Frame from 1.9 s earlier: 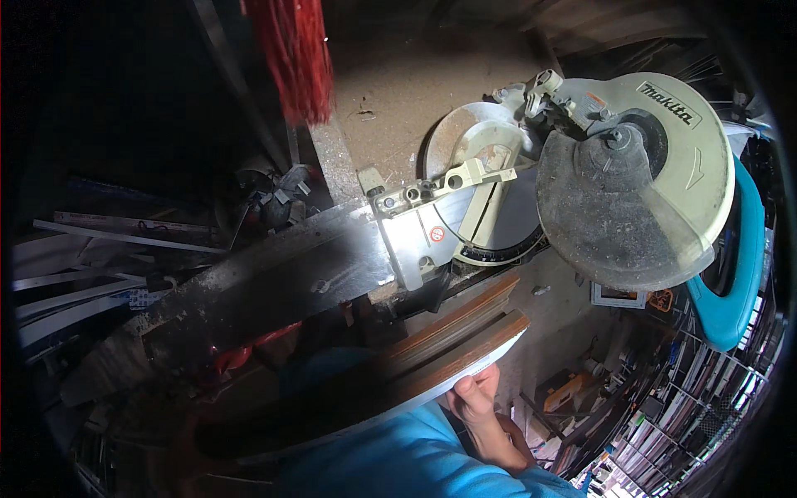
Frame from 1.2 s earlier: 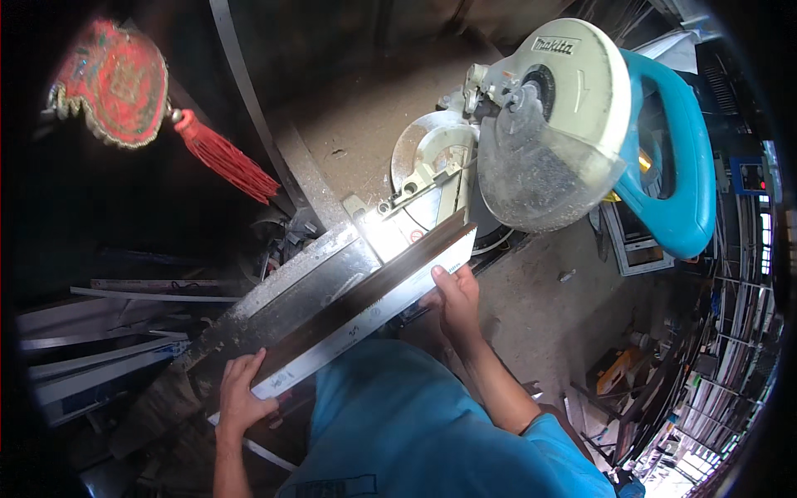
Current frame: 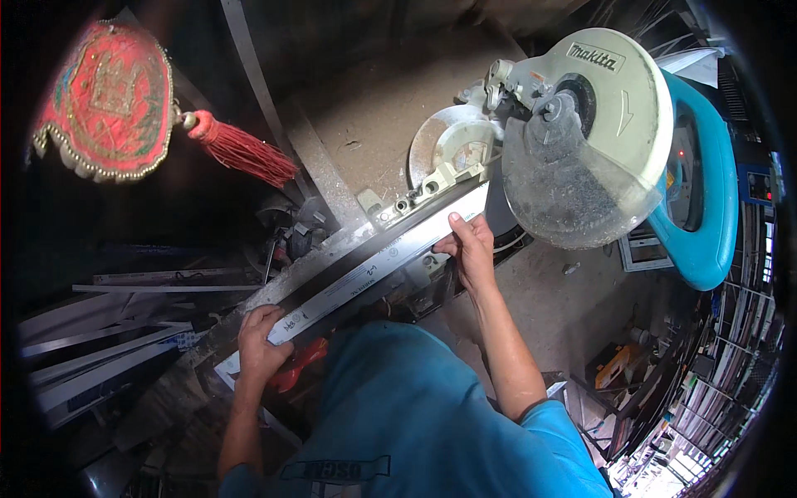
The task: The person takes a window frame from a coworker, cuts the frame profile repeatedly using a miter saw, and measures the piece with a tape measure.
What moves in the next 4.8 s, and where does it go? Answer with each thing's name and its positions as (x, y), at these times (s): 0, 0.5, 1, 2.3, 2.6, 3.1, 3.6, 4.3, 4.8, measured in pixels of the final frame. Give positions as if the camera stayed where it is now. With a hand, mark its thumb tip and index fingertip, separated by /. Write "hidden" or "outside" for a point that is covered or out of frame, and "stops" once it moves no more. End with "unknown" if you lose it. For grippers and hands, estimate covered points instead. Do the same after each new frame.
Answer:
brown and white aluminum window frame: (367, 268) (359, 273) (359, 271) (340, 279) stops
Makita miter saw head with teal handle: (604, 143) (604, 143) (604, 143) (587, 152) (566, 179) (567, 170) (568, 177) (556, 189) (544, 193)
left hand: (283, 344)/(281, 313) (287, 340)/(281, 311) (296, 330)/(290, 299) (420, 252)/(432, 211) (423, 251)/(433, 211) (418, 249)/(428, 210) stops
right hand: (455, 212)/(456, 220) (458, 211)/(456, 213) (457, 207)/(456, 210) (690, 145)/(686, 166) (651, 217)/(648, 213) (695, 199)/(639, 184) (692, 204)/(634, 217) (673, 231)/(615, 240) (638, 260)/(590, 255)

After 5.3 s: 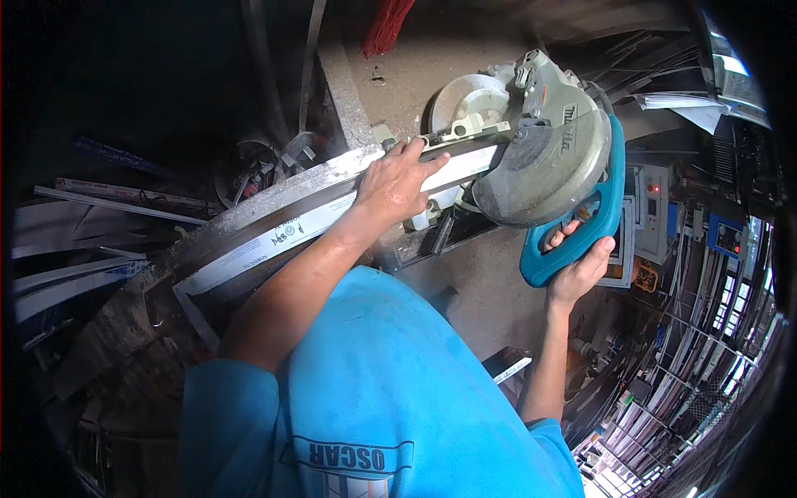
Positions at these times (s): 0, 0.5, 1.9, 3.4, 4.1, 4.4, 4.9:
brown and white aluminum window frame: (336, 208) (336, 207) (337, 206) (331, 202) (351, 202) (355, 203) (351, 250)
Makita miter saw head with teal handle: (553, 166) (551, 164) (590, 154) (607, 143) stops
left hand: (420, 191)/(447, 158) (419, 191)/(447, 157) (421, 190)/(446, 157) (424, 189)/(443, 147) (360, 147)/(358, 148) (278, 258)/(281, 217) (250, 313)/(236, 289)
right hand: (614, 242)/(580, 226) (609, 244)/(575, 227) (687, 198)/(641, 196) (707, 170)/(667, 170) (460, 191)/(450, 188) (453, 175)/(447, 183) (420, 235)/(415, 225)

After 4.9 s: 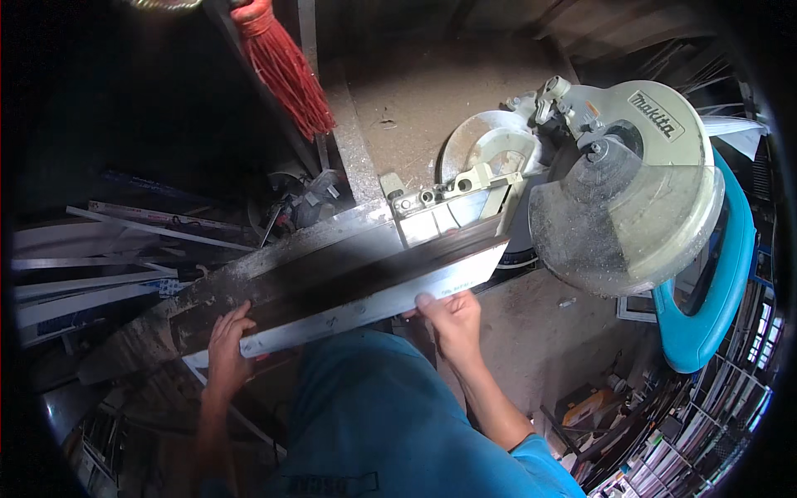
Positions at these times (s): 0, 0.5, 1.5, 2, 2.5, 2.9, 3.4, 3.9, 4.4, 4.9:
brown and white aluminum window frame: (355, 305) (347, 311) (371, 260) (371, 259) (370, 259) (368, 258) (377, 235) (350, 231) (341, 255) (350, 256)
left hand: (263, 349)/(249, 328) (260, 359)/(251, 319) (293, 313)/(284, 279) (291, 309)/(286, 275) (294, 314)/(286, 276) (287, 306)/(287, 276) (269, 300)/(275, 260) (427, 236)/(451, 198) (445, 238)/(460, 207) (451, 239)/(465, 209)
right hand: (420, 298)/(417, 286) (429, 290)/(425, 278) (461, 232)/(462, 223) (463, 230)/(462, 226) (467, 227)/(466, 223) (465, 230)/(464, 222) (449, 215)/(451, 215) (448, 211)/(451, 217) (697, 289)/(681, 271) (759, 197)/(714, 194)

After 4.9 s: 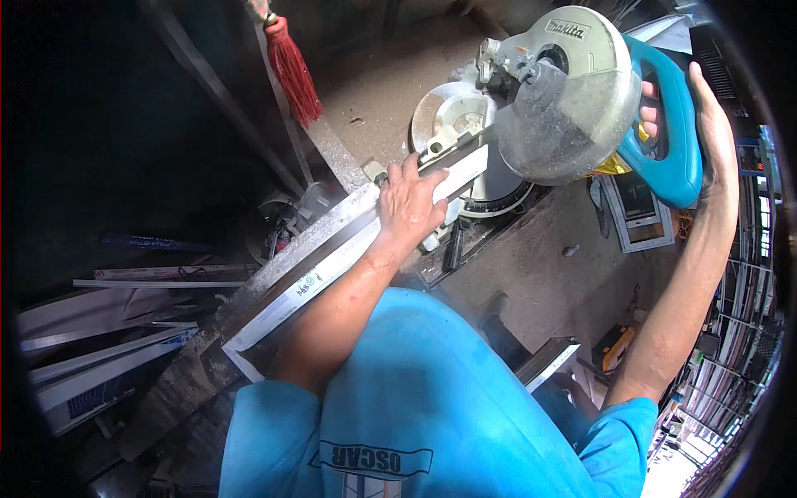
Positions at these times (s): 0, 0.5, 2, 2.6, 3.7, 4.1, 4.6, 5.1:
brown and white aluminum window frame: (355, 245) (355, 246) (356, 249) (356, 251) (356, 248) (348, 239) (379, 228) (375, 209)
Makita miter saw head with teal handle: (585, 102) (582, 100) (554, 139) (535, 149) (579, 114) (579, 100) stops
left hand: (439, 204)/(444, 174) (439, 202)/(445, 173) (443, 203)/(448, 175) (444, 205)/(450, 176) (442, 204)/(448, 174) (430, 202)/(434, 173) (409, 200)/(413, 171) (399, 202)/(408, 172)
right hand: (683, 66)/(646, 83) (676, 62)/(653, 91) (660, 162)/(630, 144) (615, 212)/(605, 178) (685, 106)/(640, 122) (595, 224)/(581, 218) (355, 269)/(357, 263) (334, 274)/(324, 272)

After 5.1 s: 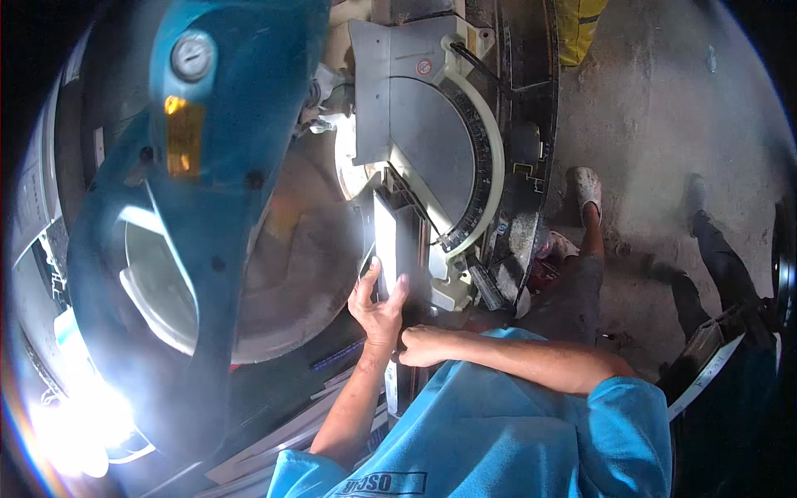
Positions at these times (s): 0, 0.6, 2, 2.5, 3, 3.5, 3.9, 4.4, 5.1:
brown and white aluminum window frame: (398, 293) (400, 293) (416, 322) (414, 325) (422, 310) (423, 320) (425, 311) (424, 310) (419, 309)
left hand: (403, 279)/(379, 261) (409, 279)/(382, 261) (432, 260)/(405, 234) (430, 268)/(402, 240) (434, 320)/(398, 291) (433, 309)/(395, 279) (434, 309)/(405, 279) stops
right hand: (398, 359)/(411, 348) (403, 348)/(415, 337) (454, 277)/(450, 280) (422, 235)/(441, 246) (428, 245)/(458, 195) (424, 238)/(442, 195) (432, 238)/(449, 191) (427, 239)/(455, 180) (423, 240)/(454, 182)

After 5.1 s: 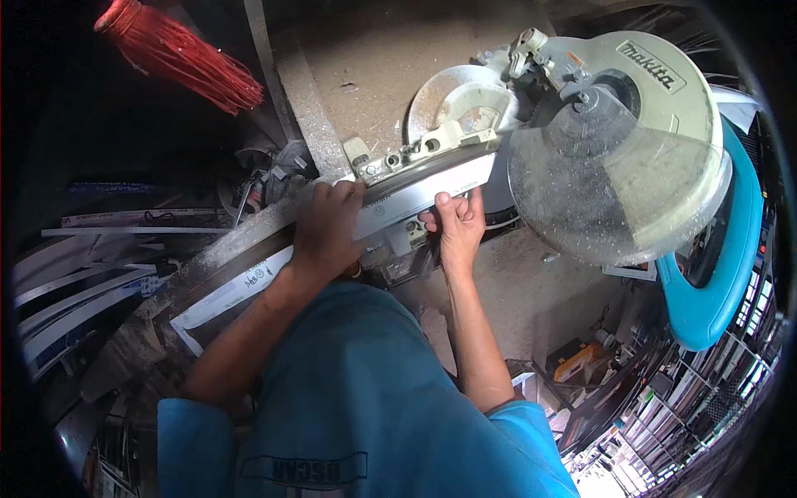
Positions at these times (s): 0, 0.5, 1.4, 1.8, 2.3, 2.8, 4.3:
brown and white aluminum window frame: (334, 224) (331, 225) (329, 225) (329, 225) (327, 226) (328, 222) (313, 231)
Makita miter saw head with teal handle: (633, 156) (633, 156) (633, 156) (633, 156) (633, 156) (633, 156) (617, 164)
left hand: (354, 236)/(361, 186) (352, 231)/(362, 184) (348, 233)/(360, 182) (351, 234)/(362, 183) (350, 233)/(359, 182) (395, 220)/(388, 168) (415, 205)/(432, 179)
right hand: (440, 192)/(469, 179) (441, 190)/(471, 174) (438, 191)/(465, 172) (443, 189)/(468, 171) (440, 191)/(467, 173) (440, 181)/(468, 175) (741, 204)/(695, 187)

